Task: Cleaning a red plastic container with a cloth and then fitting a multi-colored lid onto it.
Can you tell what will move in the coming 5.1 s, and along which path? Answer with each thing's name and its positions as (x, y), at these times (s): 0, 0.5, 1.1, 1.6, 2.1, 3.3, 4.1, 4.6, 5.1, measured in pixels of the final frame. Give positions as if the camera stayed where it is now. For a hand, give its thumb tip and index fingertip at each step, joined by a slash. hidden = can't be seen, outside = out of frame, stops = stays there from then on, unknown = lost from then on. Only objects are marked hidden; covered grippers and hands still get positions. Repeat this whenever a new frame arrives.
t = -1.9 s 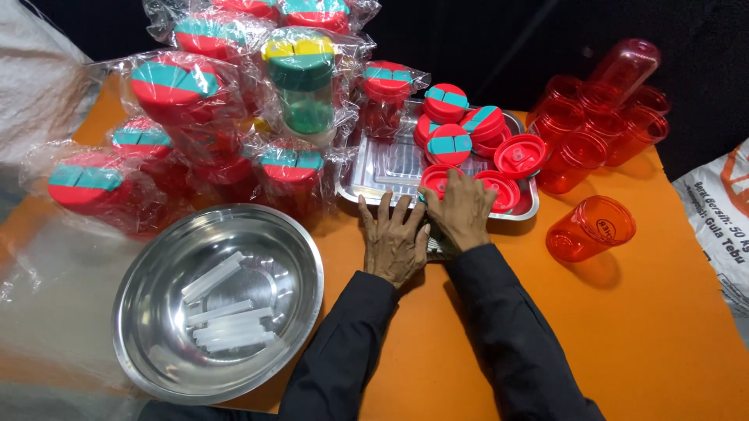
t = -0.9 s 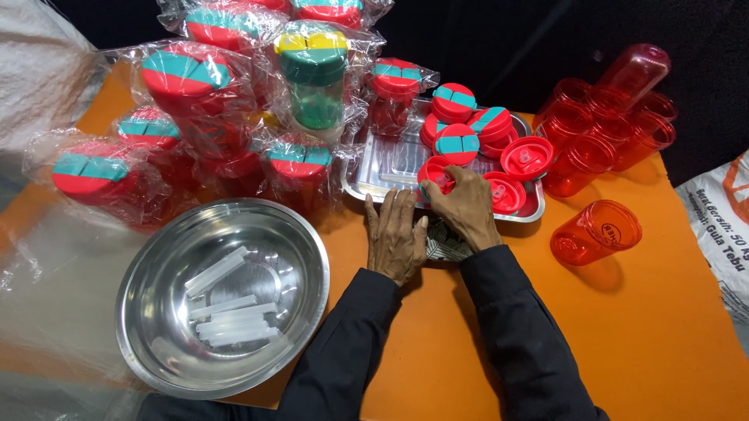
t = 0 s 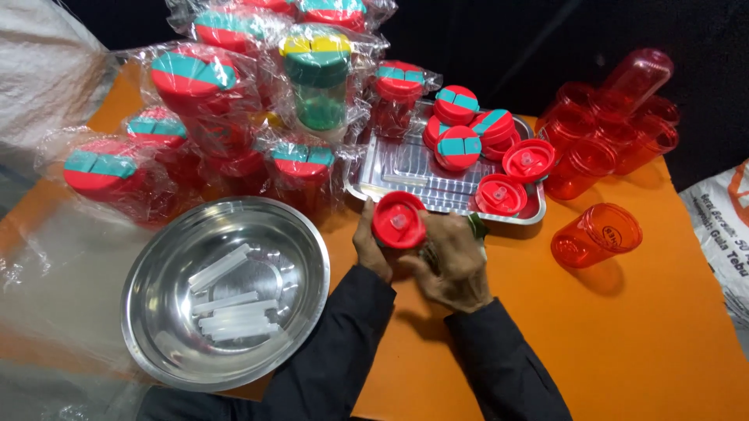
red lid with teal flaps: (399, 220) (388, 213) (408, 223) (414, 237) (419, 222) (422, 241) (417, 222) (404, 224) (413, 233)
green and white patterned cloth: (466, 230) (442, 252) (464, 227) (435, 226) (408, 243) (456, 217) (405, 231) (426, 234) (430, 221)
left hand: (368, 199)/(393, 205) (353, 192)/(390, 197) (384, 197)/(402, 203) (399, 204)/(420, 206) (408, 211)/(430, 199) (408, 211)/(424, 219) (396, 201)/(423, 210) (384, 201)/(403, 205) (400, 206)/(420, 214)
right hand: (403, 254)/(421, 215) (432, 261)/(447, 233) (479, 229)/(484, 223) (442, 252)/(439, 218) (405, 289)/(408, 236) (450, 232)/(456, 223) (413, 278)/(407, 231) (438, 270)/(419, 246) (428, 260)/(425, 217)

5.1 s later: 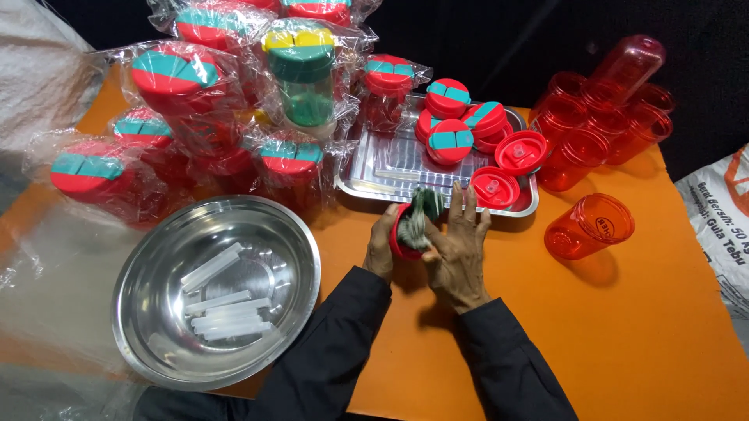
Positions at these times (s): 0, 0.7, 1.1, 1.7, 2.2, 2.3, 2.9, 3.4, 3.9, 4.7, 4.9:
red lid with teal flaps: (406, 232) (410, 230) (401, 225) (406, 240) (394, 217) (393, 218) (400, 217) (416, 220) (412, 221) (404, 218) (400, 234)
green and white patterned cloth: (420, 220) (411, 218) (415, 224) (421, 215) (409, 229) (409, 227) (473, 206) (450, 209) (445, 200) (436, 213) (408, 221)
left hand: (392, 205)/(413, 212) (396, 207)/(417, 214) (379, 203)/(405, 206) (398, 206)/(419, 210) (382, 198)/(403, 195) (392, 201)/(404, 196) (397, 206)/(400, 197) (412, 220)/(412, 204) (408, 220)/(414, 201) (387, 206)/(401, 200) (389, 197)/(414, 199)
right hand: (418, 259)/(417, 216) (404, 249)/(407, 216) (419, 230)/(418, 218) (425, 232)/(413, 224) (401, 244)/(410, 228) (404, 243)/(407, 231) (487, 217)/(486, 207) (454, 221)/(455, 201) (454, 231)/(447, 210) (431, 244)/(430, 223) (400, 253)/(387, 238)

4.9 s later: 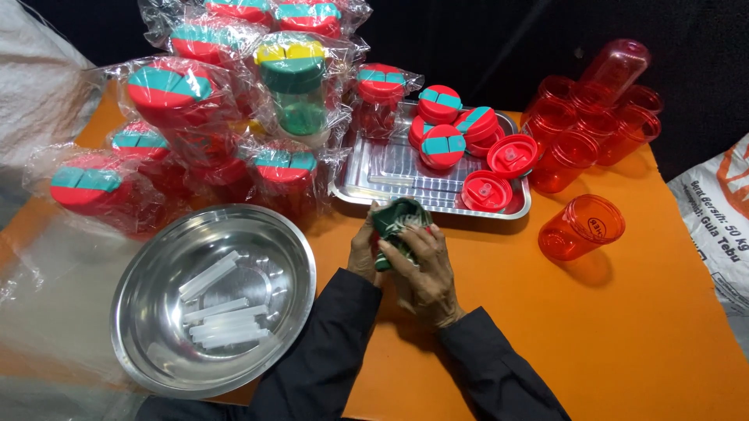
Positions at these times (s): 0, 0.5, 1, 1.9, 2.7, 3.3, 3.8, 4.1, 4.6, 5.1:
red lid with teal flaps: (393, 239) (399, 242) (394, 251) (404, 251) (392, 238) (382, 228) (393, 246) (399, 256) (396, 232) (397, 227)
green and white patterned cloth: (399, 226) (421, 215) (403, 219) (411, 217) (381, 228) (404, 206) (374, 238) (398, 231) (424, 223) (405, 246)
left hand: (381, 203)/(406, 203) (373, 209)/(397, 217) (391, 216)/(413, 209) (399, 219)/(416, 234) (364, 204)/(379, 214) (350, 204)/(375, 207) (358, 200)/(392, 200) (391, 221)/(411, 226) (372, 207)/(392, 209) (398, 212)/(400, 207)
right hand: (392, 257)/(379, 243) (432, 230)/(423, 216) (407, 254)/(388, 230) (427, 241)/(410, 219) (388, 264)/(370, 251) (421, 242)/(417, 216) (383, 271)/(366, 255) (418, 242)/(403, 223) (438, 229)/(435, 220) (423, 248)/(413, 229)

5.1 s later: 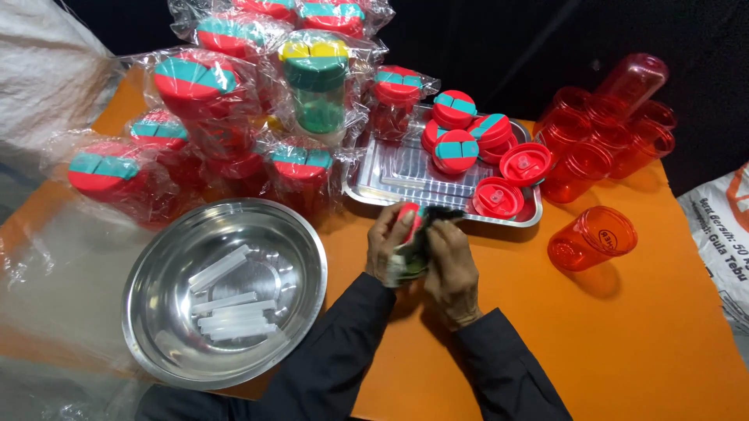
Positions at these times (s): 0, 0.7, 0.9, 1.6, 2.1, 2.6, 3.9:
red lid with teal flaps: (407, 225) (429, 259) (426, 259) (422, 259) (414, 261) stops
green and white patterned cloth: (418, 243) (469, 265) (469, 266) (452, 255) (484, 254) stops
left hand: (410, 210)/(411, 205) (453, 279)/(435, 240) (443, 281)/(431, 237) (436, 291)/(426, 232) (347, 312)/(360, 300) (227, 313)/(233, 290) (453, 297)/(398, 240)
right hand: (436, 246)/(427, 226) (478, 236)/(480, 234) (487, 219)/(496, 224) (447, 235)/(456, 241) (414, 259)/(410, 250) (278, 302)/(269, 303) (440, 233)/(436, 230)

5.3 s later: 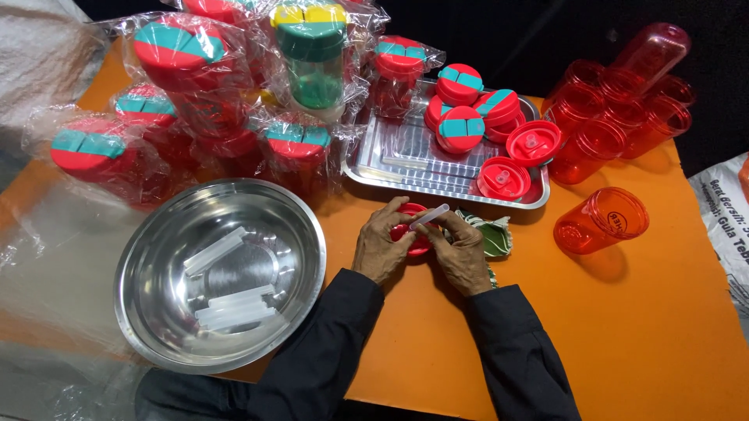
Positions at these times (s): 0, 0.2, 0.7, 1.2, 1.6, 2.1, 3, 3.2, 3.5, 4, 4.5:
right hand: (415, 223)/(412, 215) (414, 224)/(413, 216) (416, 226)/(417, 219) (415, 227)/(419, 218) (416, 226)/(413, 214) (417, 225)/(417, 222) (412, 226)/(422, 226) (410, 226)/(422, 226) (410, 227)/(423, 226) (413, 225)/(419, 222) (411, 226)/(416, 214)

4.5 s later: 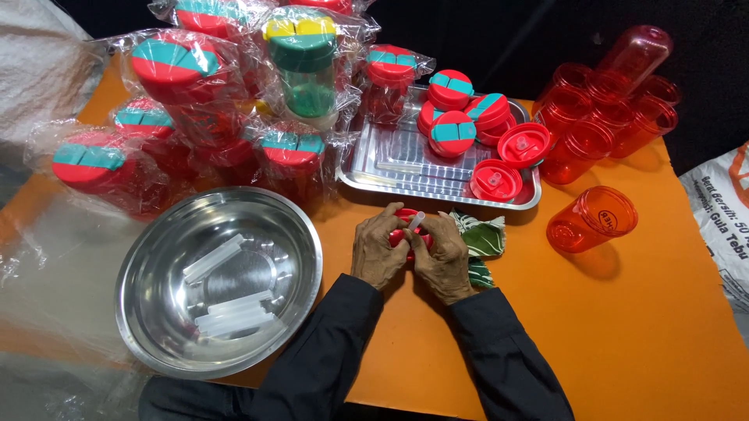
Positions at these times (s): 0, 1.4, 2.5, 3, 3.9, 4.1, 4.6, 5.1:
green and white patterned cloth: (481, 240) (454, 235) (466, 213) (434, 208) (435, 219) (437, 217) (496, 194) (460, 199)
translucent plastic straw: (415, 222) (406, 210) (426, 218) (420, 215) (432, 217) (432, 212) (437, 210) (426, 215)
left hand: (405, 237)/(407, 232) (422, 258)/(388, 205) (391, 216)/(396, 209) (409, 229)/(388, 201) (382, 205)/(399, 214) (387, 210)/(393, 204) (401, 218)/(392, 204) (408, 225)/(389, 204)
right hand: (406, 231)/(410, 220) (463, 250)/(461, 233) (476, 227)/(480, 203) (443, 227)/(434, 214) (442, 223)/(439, 215) (447, 221)/(447, 214) (498, 204)/(504, 197) (463, 222)/(461, 203)

